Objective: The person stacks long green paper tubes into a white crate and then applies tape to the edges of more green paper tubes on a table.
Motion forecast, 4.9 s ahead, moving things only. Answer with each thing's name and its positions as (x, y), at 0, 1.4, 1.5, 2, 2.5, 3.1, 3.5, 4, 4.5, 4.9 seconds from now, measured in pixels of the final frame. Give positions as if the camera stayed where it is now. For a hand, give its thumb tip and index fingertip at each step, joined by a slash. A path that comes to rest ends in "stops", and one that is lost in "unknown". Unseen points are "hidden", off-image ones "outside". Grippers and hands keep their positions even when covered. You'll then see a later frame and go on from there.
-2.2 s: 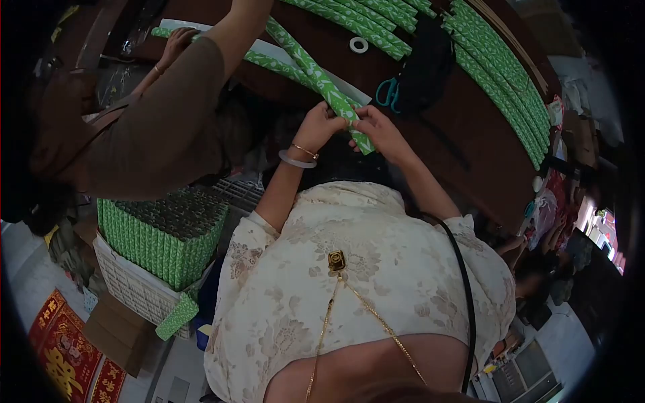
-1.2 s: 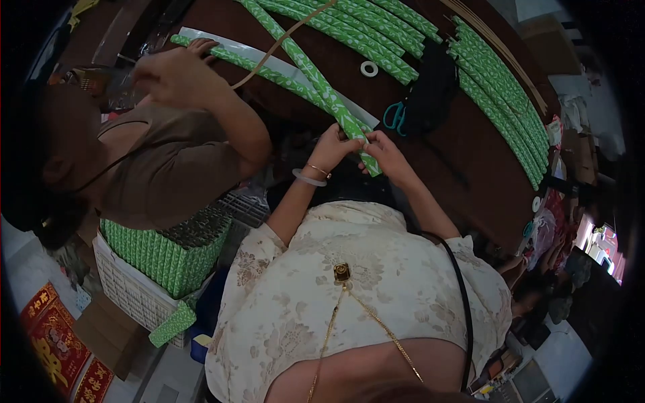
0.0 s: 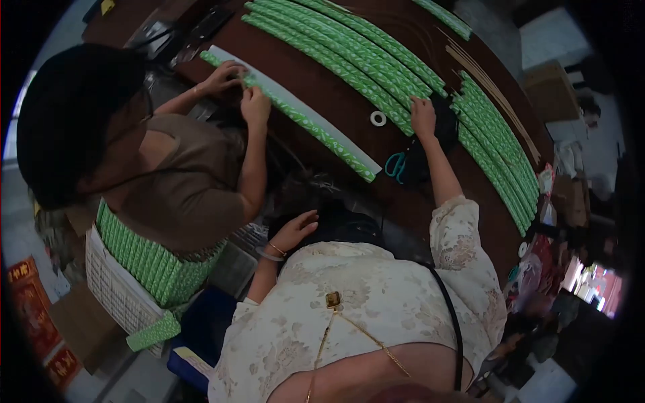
left hand: (316, 225)/(316, 212) (169, 284)/(178, 286) (166, 284)/(177, 286) (175, 283)/(181, 285) (171, 282)/(177, 285) (165, 290)/(173, 292) (169, 285)/(175, 292) (167, 295)/(172, 296) (166, 283)/(173, 277) (160, 274)/(164, 283)
right hand: (413, 105)/(414, 98) (179, 261)/(189, 259) (179, 261)/(188, 261) (186, 264)/(189, 260) (176, 253)/(183, 240) (182, 261)/(184, 244) (183, 260)/(185, 242) (178, 259)/(184, 252) (172, 241)/(180, 241) (174, 239)/(181, 238)

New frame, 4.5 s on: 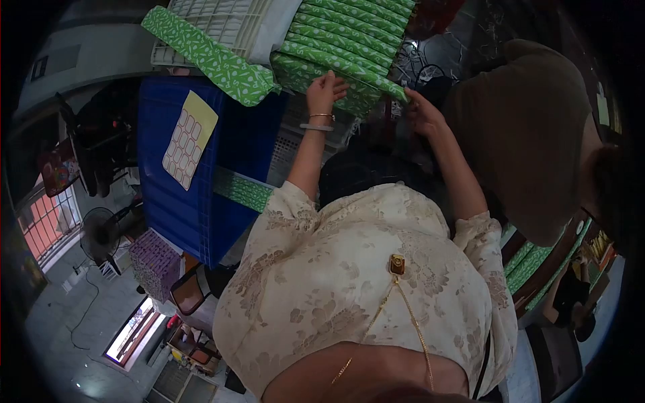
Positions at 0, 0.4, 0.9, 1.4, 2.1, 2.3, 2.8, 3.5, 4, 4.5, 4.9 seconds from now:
green patterned paper tube: (341, 42) (341, 42) (341, 42) (341, 42) (341, 42) (342, 43) (359, 49) (360, 51) (365, 50) (359, 48) (360, 47)
left hand: (330, 71)/(334, 75) (350, 66)/(329, 69) (342, 61)/(311, 50) (294, 44)/(279, 32) (329, 57)/(329, 44) (329, 56)/(328, 43) (326, 39)/(325, 34) (330, 41)/(331, 34) (369, 62)/(369, 51) (371, 66)/(370, 53) (345, 53)/(340, 38)
right hand: (407, 88)/(404, 97) (406, 88)/(406, 97) (407, 91)/(410, 102) (390, 86)/(387, 95) (385, 66)/(384, 70) (393, 65)/(390, 72) (412, 68)/(415, 79) (415, 73)/(409, 78) (423, 75)/(415, 85) (407, 71)/(410, 84) (408, 71)/(411, 84)

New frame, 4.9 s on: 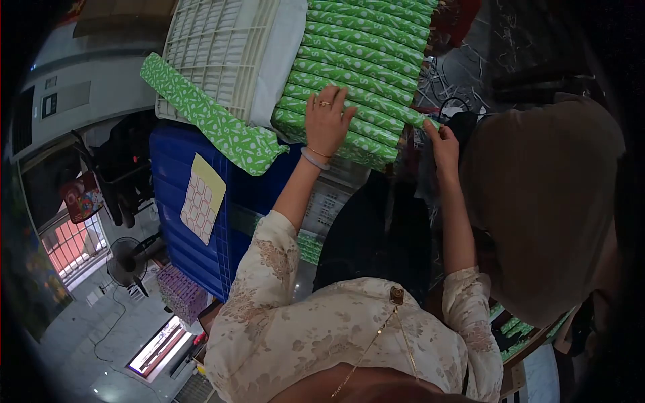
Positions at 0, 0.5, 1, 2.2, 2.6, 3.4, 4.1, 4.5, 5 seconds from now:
green patterned paper tube: (370, 99) (368, 98) (346, 91) (355, 91) stops
green patterned paper tube: (355, 80) (355, 80) (355, 80) (369, 84) (374, 85) (374, 86) (376, 87) (375, 87) (369, 84)
left hand: (353, 108)/(345, 90) (286, 82)/(286, 70) (266, 70)/(265, 48) (336, 85)/(338, 71) (337, 81)/(337, 69) (332, 76)/(334, 68) (384, 105)/(385, 88) (387, 107)/(391, 92) (322, 83)/(320, 68)
right hand: (427, 121)/(431, 133) (428, 122)/(431, 135) (402, 121)/(404, 118) (426, 108)/(426, 112) (431, 108)/(433, 109) (437, 101)/(439, 105) (433, 110)/(441, 106) stops

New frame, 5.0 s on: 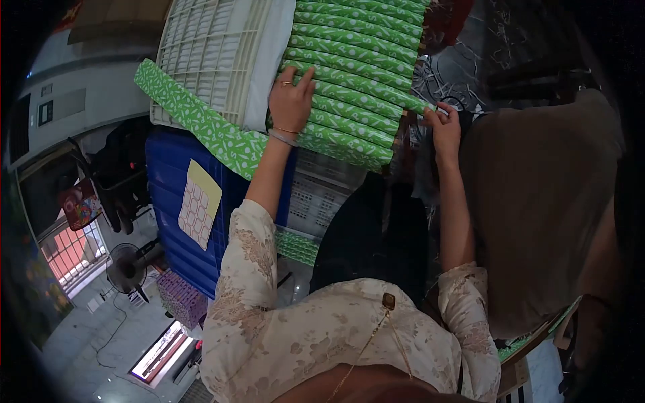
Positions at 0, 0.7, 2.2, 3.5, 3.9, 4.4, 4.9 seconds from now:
green patterned paper tube: (363, 85) (344, 81) stops
green patterned paper tube: (348, 65) (348, 65) (379, 76) (376, 75) (368, 72) stops
left hand: (315, 85)/(313, 70) (318, 78)/(315, 69) (345, 67)/(342, 61) (344, 73)/(335, 59) (279, 56)/(270, 48) (288, 50)/(271, 48) (273, 63)/(268, 48)
right hand: (426, 109)/(435, 104) (412, 101)/(418, 96) (443, 93)/(437, 102) (436, 101)/(442, 94) stops

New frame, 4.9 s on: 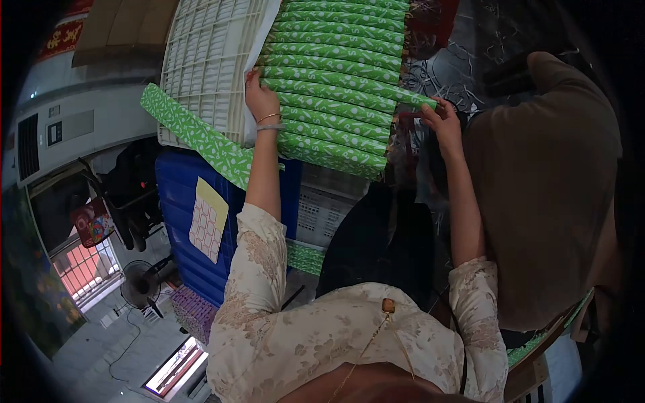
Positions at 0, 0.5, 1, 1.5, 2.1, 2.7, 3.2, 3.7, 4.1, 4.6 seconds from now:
green patterned paper tube: (353, 83) (382, 92) (391, 101) (393, 102) (400, 86) (396, 80) (387, 92) (378, 90) (376, 90) (366, 86)
left hand: (267, 83)/(261, 69) (336, 106)/(338, 102) (383, 98)/(381, 103) (397, 100)/(395, 107) (405, 88)/(404, 93) (389, 91)/(373, 86) (332, 76)/(313, 67) (321, 78)/(298, 69) (315, 78)/(294, 67) (280, 77)/(268, 70)
right hand: (425, 106)/(431, 99) (469, 128)/(474, 119) (478, 142)/(485, 132) (480, 143)/(487, 134) (490, 116)/(489, 113) (491, 110)/(489, 109) (472, 119)/(470, 119) (463, 119)/(462, 116) (460, 117)/(458, 114) (456, 113)/(457, 112)

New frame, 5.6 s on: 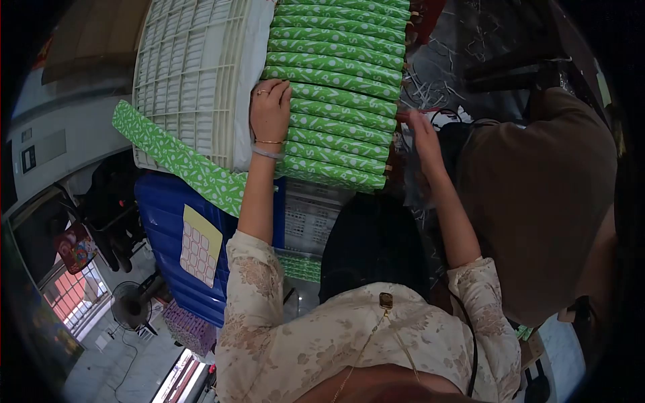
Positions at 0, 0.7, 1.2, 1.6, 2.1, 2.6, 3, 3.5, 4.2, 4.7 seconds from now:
green patterned paper tube: (336, 80) (358, 83) (374, 89) (377, 89) (368, 88) (360, 85) stops
left hand: (289, 89)/(287, 84) (287, 91)/(284, 83) (292, 79)/(287, 76) (299, 73)/(289, 69) (257, 70)/(257, 61) (268, 72)/(263, 67) (278, 72)/(267, 64) (256, 78)/(254, 67) (289, 78)/(262, 73) (283, 77)/(266, 68)
right hand: (405, 115)/(400, 113) (425, 96)/(421, 104) (444, 102)/(438, 111) (451, 99)/(445, 111) (443, 107)/(439, 116) stops

